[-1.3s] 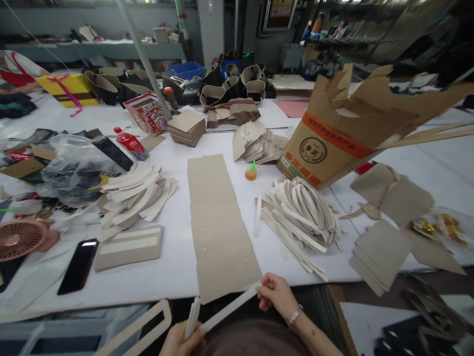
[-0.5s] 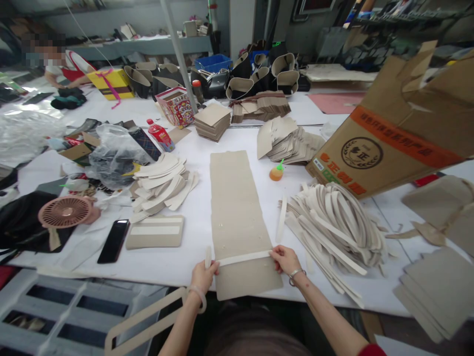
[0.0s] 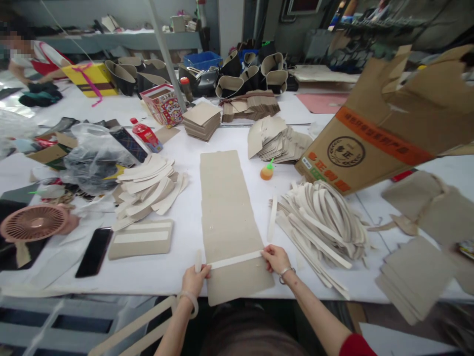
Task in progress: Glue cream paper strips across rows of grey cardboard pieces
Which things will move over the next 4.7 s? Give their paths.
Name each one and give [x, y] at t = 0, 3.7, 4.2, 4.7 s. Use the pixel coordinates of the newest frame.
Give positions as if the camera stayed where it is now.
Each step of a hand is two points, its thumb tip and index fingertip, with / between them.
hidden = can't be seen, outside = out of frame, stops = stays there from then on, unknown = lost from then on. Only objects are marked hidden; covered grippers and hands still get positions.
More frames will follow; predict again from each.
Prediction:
small bundle of cream paper strips: [198, 264] [214, 261] [225, 255] [212, 266]
left hand: [208, 266]/[207, 273] [220, 264]/[224, 262] [230, 256]/[233, 255] [224, 273]/[222, 278]
right hand: [261, 253]/[265, 256] [220, 258]/[223, 253] [233, 256]/[232, 247] [247, 255]/[252, 258]

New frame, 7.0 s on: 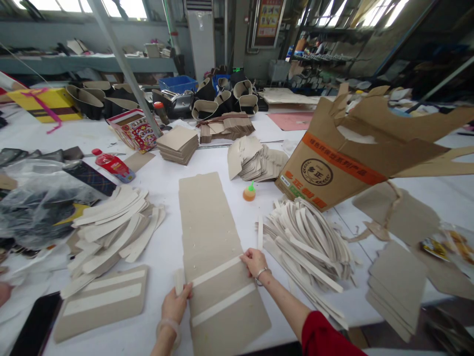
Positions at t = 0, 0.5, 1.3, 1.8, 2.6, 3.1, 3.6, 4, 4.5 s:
cream paper strip: hidden hidden hidden [205, 288] [210, 267] [207, 282] [204, 309] [193, 321] [203, 302]
small bundle of cream paper strips: [179, 284] [179, 284] [187, 289] [201, 295] [175, 292] [182, 320] [151, 333] [123, 343] [152, 296]
left hand: [187, 284]/[187, 295] [188, 283]/[188, 293] [194, 294]/[195, 290] [211, 295]/[217, 287] [186, 292]/[192, 297] [192, 322]/[201, 327] [161, 326]/[181, 319] [156, 319]/[167, 319] unknown
right hand: [243, 257]/[245, 261] [242, 256]/[245, 262] [222, 271]/[221, 262] [212, 293]/[204, 284] [226, 261]/[231, 258] [212, 257]/[218, 259] [203, 280]/[215, 273] [186, 326]/[200, 324] [225, 269]/[231, 273]

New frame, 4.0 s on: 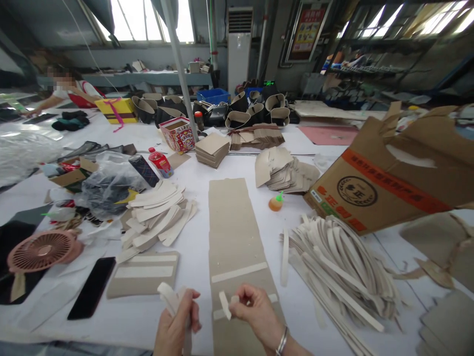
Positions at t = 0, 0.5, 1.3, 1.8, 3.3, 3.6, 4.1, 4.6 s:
cream paper strip: [229, 305] [234, 291] [237, 247] [236, 246] [236, 247] [235, 247] [231, 248] [233, 244]
small bundle of cream paper strips: [173, 305] [189, 276] [202, 252] [203, 253] [204, 251] [206, 251] [205, 251] [216, 254]
right hand: [224, 306]/[234, 309] [256, 267]/[260, 274] [257, 243]/[261, 249] [257, 243]/[261, 248] [258, 243]/[260, 247] [258, 244]/[259, 245] [251, 242]/[249, 242] [223, 259]/[218, 255]

